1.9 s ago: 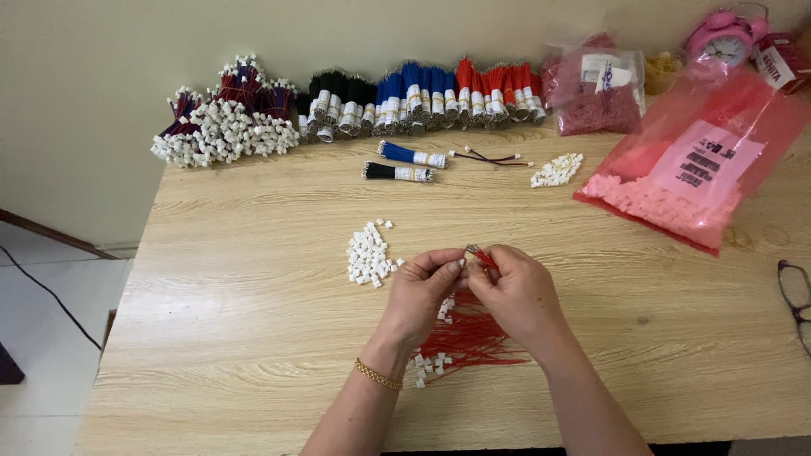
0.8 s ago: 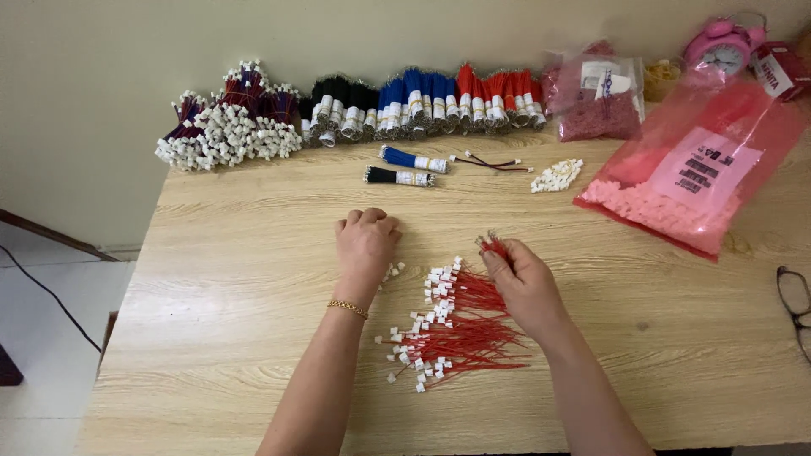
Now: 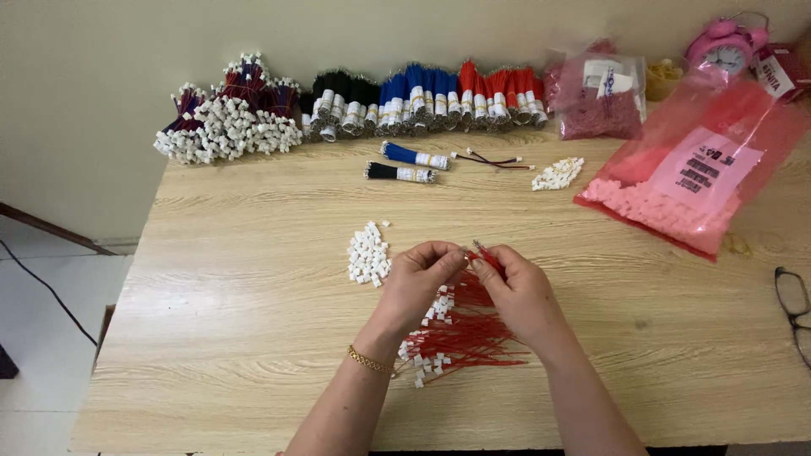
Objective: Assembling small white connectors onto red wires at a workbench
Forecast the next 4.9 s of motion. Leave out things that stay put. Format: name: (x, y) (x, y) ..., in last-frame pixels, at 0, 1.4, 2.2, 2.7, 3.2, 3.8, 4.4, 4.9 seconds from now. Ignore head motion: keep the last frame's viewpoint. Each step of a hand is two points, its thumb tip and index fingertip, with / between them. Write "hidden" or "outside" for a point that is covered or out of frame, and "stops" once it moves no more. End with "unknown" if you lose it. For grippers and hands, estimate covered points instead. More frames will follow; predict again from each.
bunch of red wires: (488, 258) (490, 255) (477, 262) (525, 238) (498, 245) (492, 250) stops
left hand: (462, 251)/(464, 252) (450, 249)/(460, 247) (460, 253)/(468, 253) (413, 232)/(410, 219) (413, 224)/(413, 221) (467, 251)/(469, 254) (448, 242)/(459, 241) (450, 240)/(458, 244)
right hand: (474, 259)/(471, 267) (475, 265)/(480, 264) (467, 267)/(474, 261) (511, 239)/(497, 245) (488, 248)/(483, 257) (478, 250)/(476, 257) (476, 259)/(474, 260) (476, 261)/(480, 258)

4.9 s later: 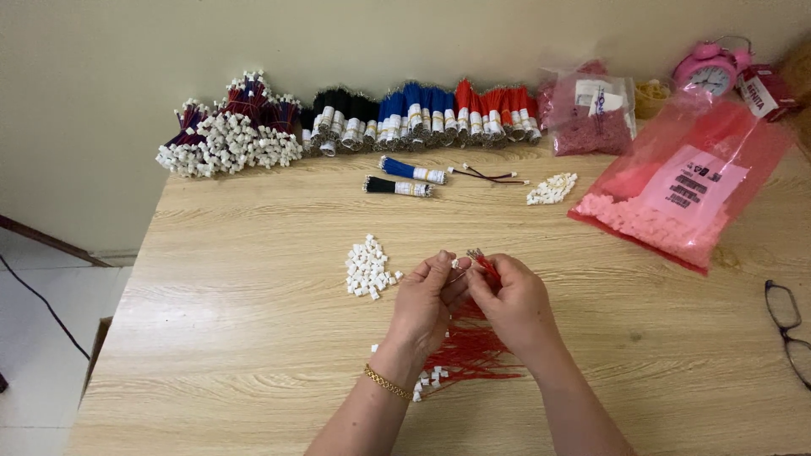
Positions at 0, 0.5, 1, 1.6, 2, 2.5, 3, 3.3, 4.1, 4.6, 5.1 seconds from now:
bunch of red wires: (485, 267) (478, 269) (471, 269) (501, 254) (481, 260) (484, 256) (506, 251) (504, 258) (497, 259) (486, 264) (477, 275)
left hand: (446, 254)/(454, 258) (448, 255)/(453, 261) (453, 255)/(459, 258) (398, 275)/(396, 271) (438, 263)/(444, 255) (458, 257)/(463, 261) (453, 251)/(462, 243) (471, 256)/(475, 255) (458, 258)/(459, 244) (465, 263)/(465, 247) (470, 273)/(469, 259)
right hand: (471, 274)/(475, 272) (470, 273)/(478, 269) (461, 274)/(468, 269) (495, 255)/(482, 257) (478, 268)/(477, 284) (478, 261)/(469, 258) (486, 255)/(484, 258) (484, 262)/(485, 265) (482, 262)/(481, 263) (481, 272)/(484, 262) (468, 275)/(471, 271)

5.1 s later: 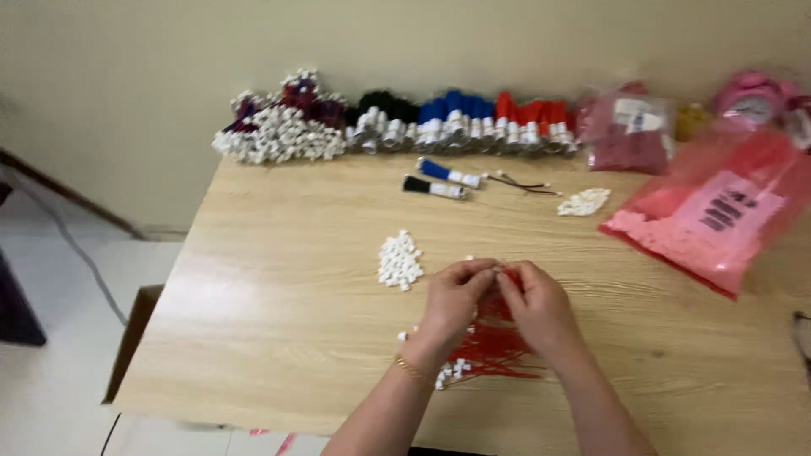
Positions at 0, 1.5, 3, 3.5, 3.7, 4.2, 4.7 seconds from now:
bunch of red wires: (507, 275) (513, 281) (512, 279) (503, 285) (513, 273) (534, 258) (512, 267)
left hand: (501, 273)/(500, 260) (487, 280)/(491, 276) (477, 276)/(487, 270) (483, 280)/(490, 274) (479, 276)/(483, 270) (420, 254)/(415, 253) (413, 262)/(414, 249)
right hand: (499, 275)/(501, 271) (499, 286)/(496, 289) (497, 283)/(499, 286) (490, 287)/(497, 291) (501, 274)/(500, 290) (526, 262)/(515, 269) (507, 274)/(500, 285)

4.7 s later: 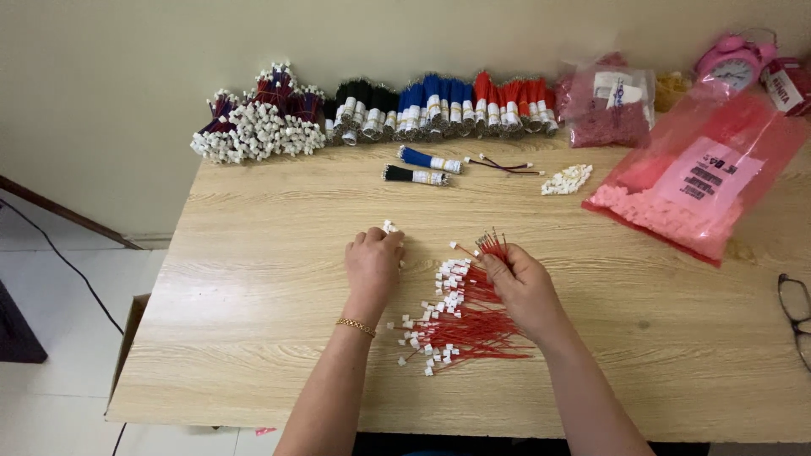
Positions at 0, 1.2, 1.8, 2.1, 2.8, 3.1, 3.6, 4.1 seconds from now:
bunch of red wires: (493, 250) (494, 258) (491, 260) (488, 261) (486, 264) (485, 266) (476, 268) (531, 243)
left hand: (400, 251)/(400, 239) (469, 255)/(471, 253) (453, 254)/(455, 245) (454, 253)/(456, 247) (449, 259)/(452, 253) (449, 261)/(455, 253) (460, 261)/(462, 253) (428, 271)/(422, 253)
right hand: (488, 257)/(483, 268) (476, 265)/(476, 263) (474, 263)/(474, 266) (472, 268)/(479, 273) (468, 270)/(476, 273) (471, 266)/(478, 269) (466, 272)/(471, 267) (519, 241)/(505, 249)

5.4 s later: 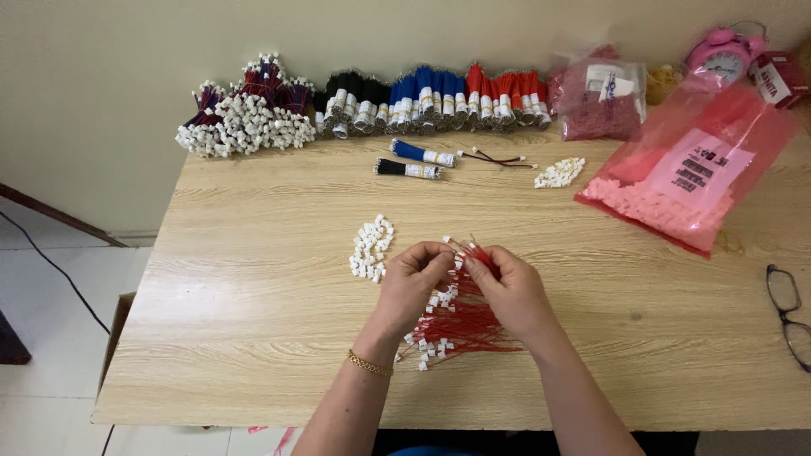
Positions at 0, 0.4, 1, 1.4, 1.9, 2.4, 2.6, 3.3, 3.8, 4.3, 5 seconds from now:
bunch of red wires: (482, 257) (488, 252) (491, 252) (485, 252) (484, 253) (489, 255) (525, 238) (474, 254) stops
right hand: (468, 260)/(464, 264) (469, 259)/(470, 258) (469, 257)/(471, 258) (467, 262)/(468, 265) (466, 262)/(470, 267) (479, 251)/(477, 266) (511, 236)/(499, 244) (474, 257)/(469, 273) (469, 256)/(467, 269) (468, 257)/(466, 262) (466, 262)/(465, 268)

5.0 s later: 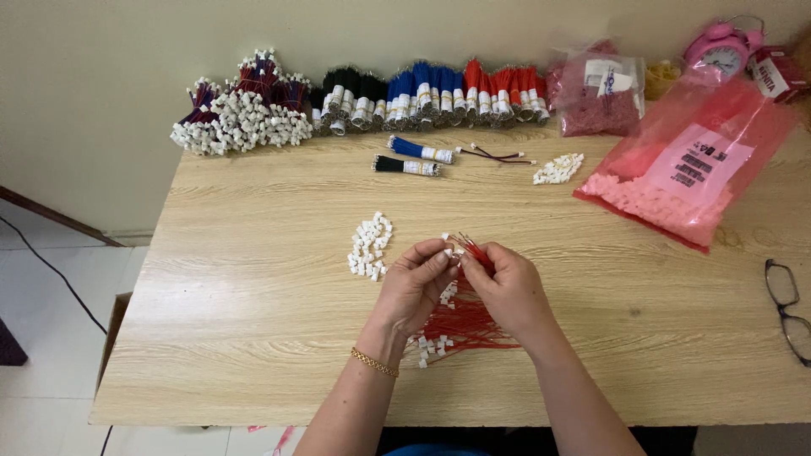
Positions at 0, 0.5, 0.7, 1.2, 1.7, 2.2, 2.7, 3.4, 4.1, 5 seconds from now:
bunch of red wires: (476, 253) (476, 252) (476, 254) (477, 251) (478, 251) (476, 252) (489, 247) (498, 242) (480, 227) hidden
left hand: (444, 256)/(443, 244) (446, 258)/(443, 245) (448, 258)/(444, 247) (453, 255)/(448, 245) (455, 258)/(455, 247) (452, 258)/(453, 248) (458, 256)/(458, 245) (472, 248)/(471, 240) (444, 245)/(443, 235) (488, 212)/(501, 200)
right hand: (465, 259)/(463, 265) (463, 260)/(463, 265) (463, 257)/(466, 265) (468, 258)/(470, 264) (465, 258)/(473, 265) (463, 259)/(460, 264) (478, 258)/(479, 262) (487, 248)/(485, 256) (472, 236)/(466, 251) (478, 257)/(468, 261)

